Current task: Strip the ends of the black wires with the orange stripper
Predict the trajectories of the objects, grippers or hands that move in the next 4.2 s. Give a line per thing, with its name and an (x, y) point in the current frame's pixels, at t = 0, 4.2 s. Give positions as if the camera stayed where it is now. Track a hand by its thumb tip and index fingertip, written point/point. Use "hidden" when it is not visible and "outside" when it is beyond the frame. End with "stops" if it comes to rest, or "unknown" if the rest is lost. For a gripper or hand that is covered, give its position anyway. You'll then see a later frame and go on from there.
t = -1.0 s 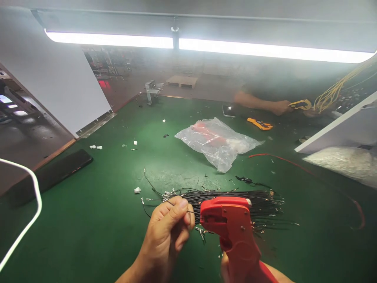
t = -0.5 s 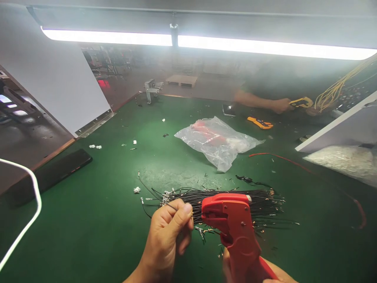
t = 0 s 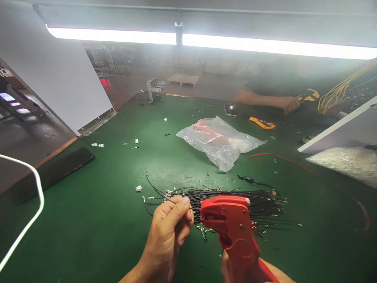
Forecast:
left hand: (191, 195)/(189, 222) (198, 203)/(192, 222)

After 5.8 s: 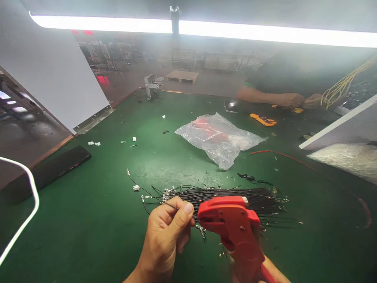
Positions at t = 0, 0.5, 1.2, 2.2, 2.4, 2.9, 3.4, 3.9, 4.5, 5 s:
orange and red wire stripper: hidden (249, 218) (220, 263) (225, 261) stops
black wire with metal terminal: (164, 202) (161, 199) (156, 246) hidden hidden hidden (228, 255) (226, 248) (177, 262) (184, 267)
left hand: (196, 202)/(189, 224) (189, 197)/(187, 214) (204, 225)/(212, 232) (231, 248)/(228, 253) (232, 251)/(234, 262) unknown

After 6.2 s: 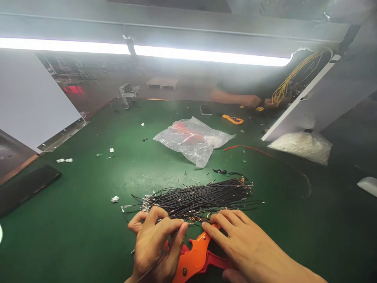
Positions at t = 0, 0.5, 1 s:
orange and red wire stripper: (197, 256) (225, 220) hidden
black wire with metal terminal: (156, 262) (160, 248) (176, 246)
left hand: (176, 221)/(182, 228) (163, 224)/(170, 232) (180, 216)/(188, 224)
right hand: (221, 274)/(206, 229) (254, 260)/(230, 237) unknown

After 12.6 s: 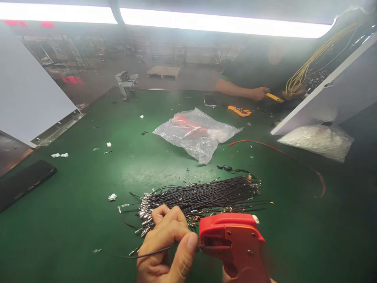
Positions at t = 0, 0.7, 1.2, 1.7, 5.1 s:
orange and red wire stripper: hidden hidden (237, 212) (212, 242) (213, 241)
black wire with metal terminal: (150, 253) (154, 241) (153, 257) (193, 253) (188, 255)
left hand: (191, 232)/(188, 257) (186, 226)/(186, 247) (180, 222)/(189, 224) (202, 239)/(208, 243) (196, 232)/(204, 256)

